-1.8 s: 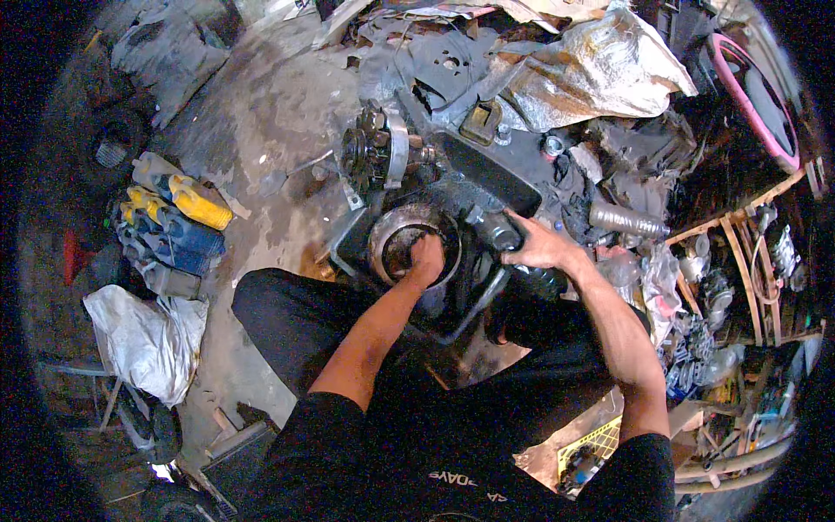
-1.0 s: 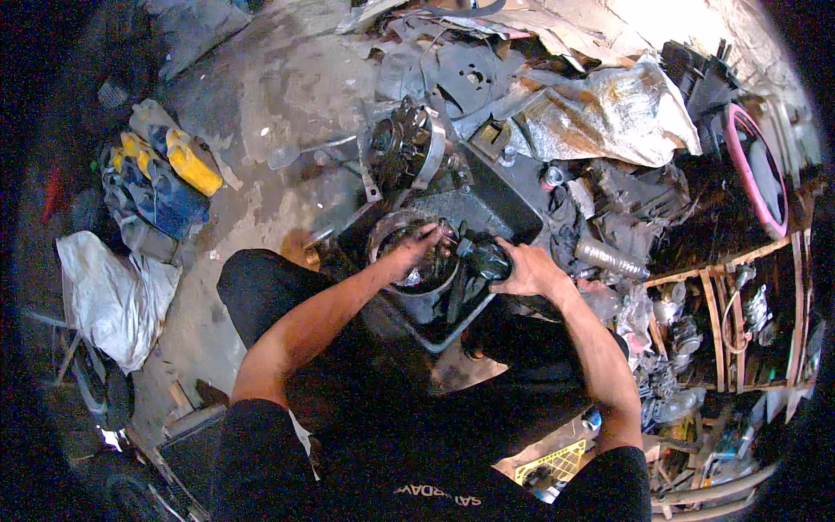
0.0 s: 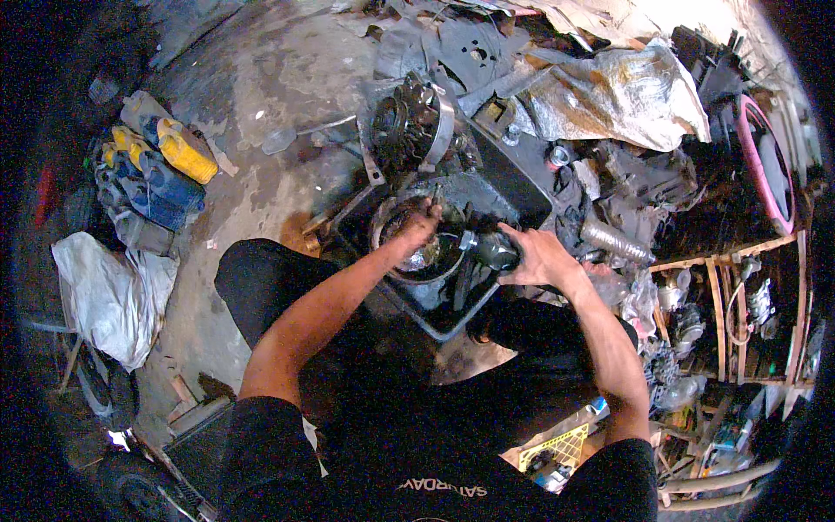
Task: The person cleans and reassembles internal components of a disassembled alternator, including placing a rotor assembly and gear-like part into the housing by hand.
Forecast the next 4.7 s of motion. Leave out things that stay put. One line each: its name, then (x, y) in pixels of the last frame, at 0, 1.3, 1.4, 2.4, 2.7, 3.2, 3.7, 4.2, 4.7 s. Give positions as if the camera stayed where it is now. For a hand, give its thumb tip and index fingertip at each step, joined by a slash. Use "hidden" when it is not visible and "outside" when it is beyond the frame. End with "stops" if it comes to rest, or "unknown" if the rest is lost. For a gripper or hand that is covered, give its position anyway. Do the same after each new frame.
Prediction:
dark plastic bottle: (496, 251) (504, 229) (484, 233) (424, 224) (431, 226) (420, 217) (363, 238) (353, 234) (356, 227)
thin metal shaft: (432, 206) (436, 204) (441, 204) hidden hidden (474, 212) hidden hidden hidden
left hand: (442, 207)/(432, 200) (453, 213)/(448, 213) (445, 229)/(447, 208) (425, 265)/(424, 200) (427, 270)/(431, 202) (426, 263)/(423, 194) (378, 263)/(391, 216) (370, 257)/(377, 218) (372, 250)/(387, 211)
right hand: (503, 283)/(502, 224) (493, 241)/(515, 183) (473, 230)/(503, 183) (458, 208)/(434, 210) (440, 227)/(435, 210) (470, 202)/(456, 209) (441, 246)/(433, 214) (440, 245)/(433, 218) (434, 242)/(427, 220)

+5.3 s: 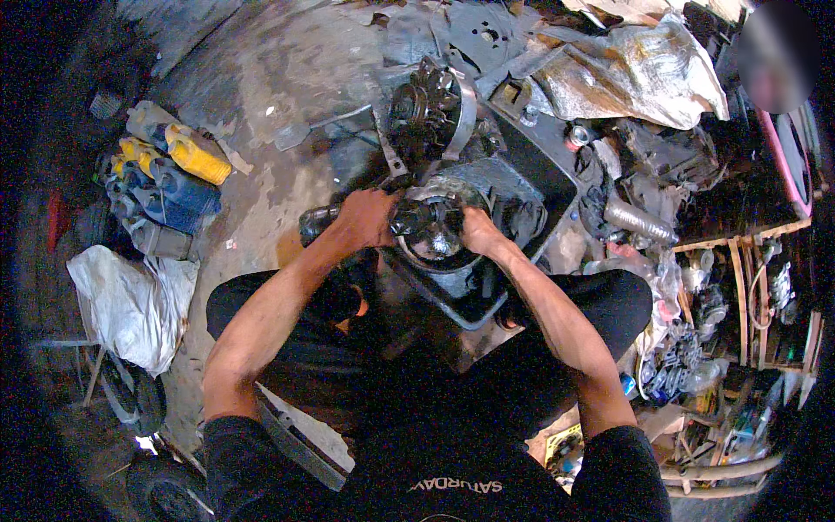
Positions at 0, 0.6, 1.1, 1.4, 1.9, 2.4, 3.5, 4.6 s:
dark plastic bottle: (368, 219) (357, 218) (354, 217) (356, 219) (379, 216) (447, 209) (544, 138) (538, 144)
thin metal shaft: hidden hidden (448, 207) (452, 208) (454, 209) (498, 194) (561, 172) (574, 177)
left hand: (388, 240)/(395, 201) (376, 230)/(392, 195) (375, 239)/(386, 195) (377, 237)/(389, 194) (389, 234)/(400, 190) (458, 248)/(455, 192) (569, 169)/(544, 122) (539, 166)/(539, 124)
right hand: (462, 229)/(455, 209) (457, 227)/(448, 211) (440, 201)/(440, 203) (449, 201)/(446, 194) (450, 208)/(444, 200) (491, 186)/(492, 182) (581, 152)/(579, 147) (591, 152)/(587, 148)

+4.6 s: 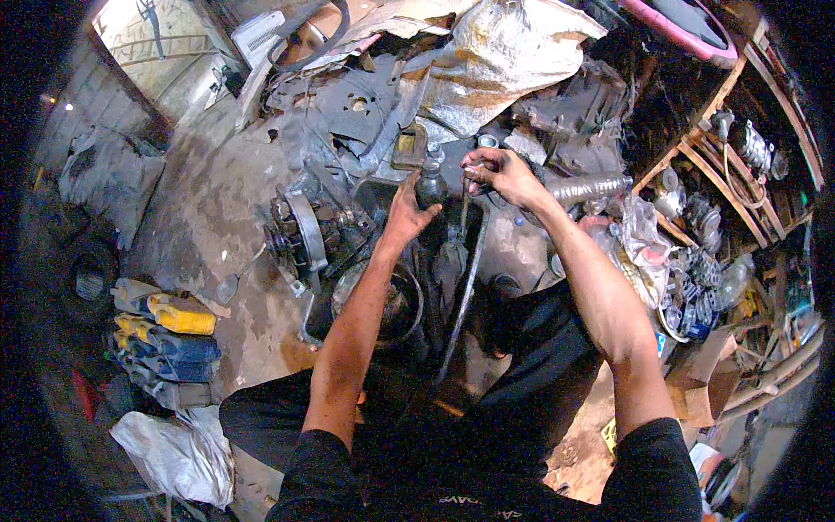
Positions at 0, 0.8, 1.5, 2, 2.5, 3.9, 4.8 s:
dark plastic bottle: (431, 187) (426, 210) (426, 210) (426, 210) (418, 195) (440, 233) (440, 233)
thin metal shaft: (465, 204) (436, 233) (381, 288) (384, 291) (382, 283) (369, 284) (379, 285)
left hand: (438, 207)/(419, 170) (429, 242)/(433, 236) (380, 306)/(386, 302) (386, 311)/(385, 306) (383, 309)/(379, 300) (376, 301)/(364, 296) (382, 303)/(378, 299)
right hand: (466, 171)/(464, 169) (436, 198)/(440, 200) (451, 273)/(438, 257) (446, 279)/(452, 265) (418, 183)/(423, 149) (429, 248)/(419, 243) (445, 277)/(439, 263)

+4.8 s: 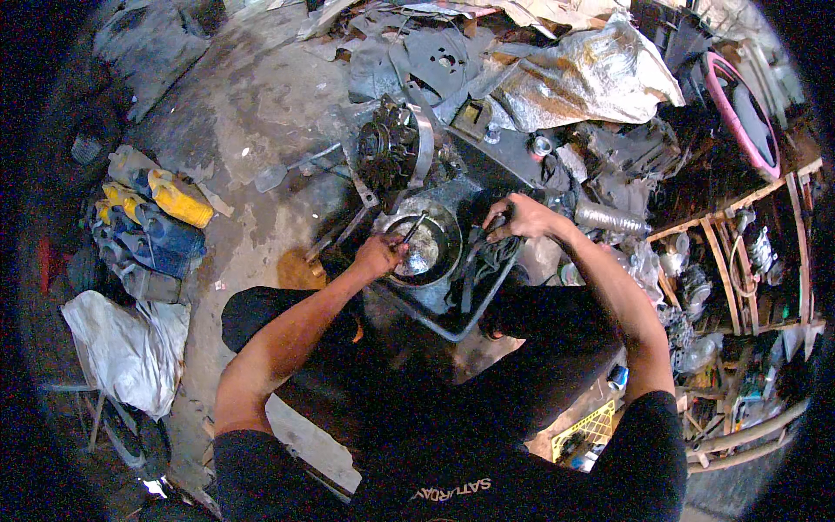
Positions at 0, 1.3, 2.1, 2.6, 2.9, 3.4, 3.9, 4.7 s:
thin metal shaft: (411, 231) (435, 211) (456, 188) (470, 193) (456, 190) (461, 172) (459, 175) (465, 184)
long-handled wire brush: (485, 235) (499, 201) (544, 182) (560, 194) (520, 202) (492, 217) (487, 224) (577, 185)
left hand: (410, 249)/(402, 245) (437, 222)/(439, 205) (449, 197)/(460, 192) (465, 202)/(474, 185) (453, 195)/(464, 186) (449, 193)/(453, 196) (441, 191)/(445, 186) (446, 198)/(455, 185)
right hand: (494, 242)/(489, 228) (464, 204)/(474, 190) (492, 172)/(503, 166) (511, 177)/(524, 164) (488, 196)/(493, 176) (464, 209)/(473, 194) (465, 209)/(475, 196) (530, 164)/(543, 154)

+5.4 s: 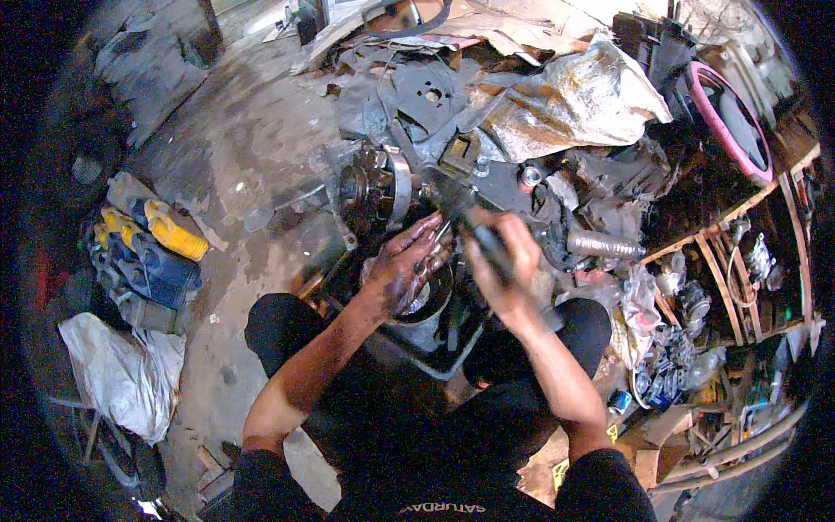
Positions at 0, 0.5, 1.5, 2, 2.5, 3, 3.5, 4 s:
thin metal shaft: (438, 238) (431, 252) (415, 270) (414, 258) (421, 270) (434, 271) (495, 218) (501, 231)
long-handled wire brush: (493, 251) (486, 237) (476, 261) (502, 229) (469, 260) hidden hidden hidden
dark greasy rag: hidden hidden hidden (484, 303) (484, 303) (484, 303) (539, 291) (531, 280)
left hand: (432, 236)/(447, 213) (426, 241)/(432, 231) (418, 251)/(438, 252) (418, 252)/(425, 259) (424, 268)/(429, 261) (435, 266)/(441, 255) (498, 232)/(501, 210) (483, 273)/(483, 268)
right hand: (470, 235)/(479, 223) (450, 241)/(460, 233) (454, 279)/(462, 264) (479, 248)/(492, 238) (460, 273)/(466, 253) (513, 263)/(522, 253) (538, 210)/(498, 212) (525, 204)/(496, 209)

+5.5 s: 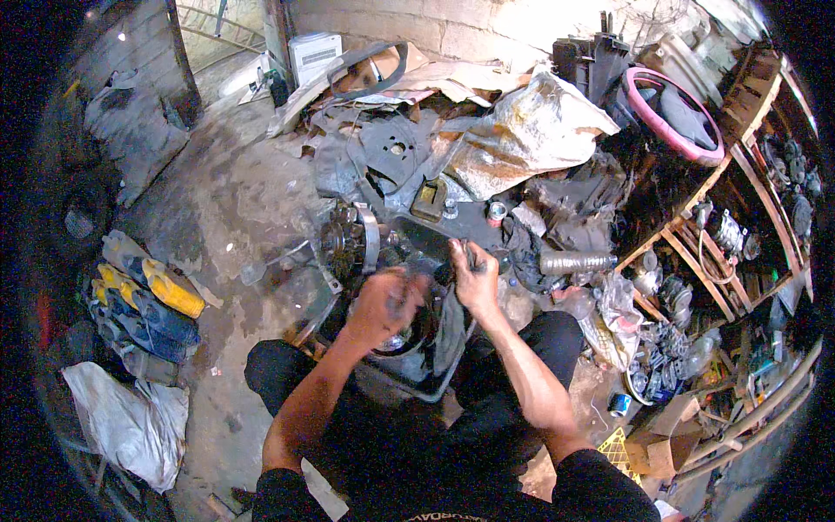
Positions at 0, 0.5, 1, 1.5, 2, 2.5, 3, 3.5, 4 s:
thin metal shaft: (467, 257) (417, 276) (414, 277) (397, 267) (372, 253) (393, 260) (425, 278) (409, 291) (407, 286)
dark greasy rag: (451, 313) (423, 297) (442, 294) (442, 286) (455, 281) (437, 311) (448, 305) (435, 310) (411, 307)
left hand: (424, 289)/(421, 287) (418, 272)/(410, 273) (392, 256)/(390, 254) (370, 245)/(370, 241) (321, 236)/(327, 233) (348, 246)/(352, 238) (416, 291)/(414, 279) (399, 302)/(393, 309) (397, 298)/(400, 303)
right hand: (453, 244)/(459, 259) (417, 294)/(419, 274) (438, 274)/(430, 279) (454, 261)/(457, 257) (482, 247)/(477, 241) (435, 268)/(428, 276) (452, 266)/(451, 274) (429, 285)/(425, 278) (425, 281)/(416, 269)

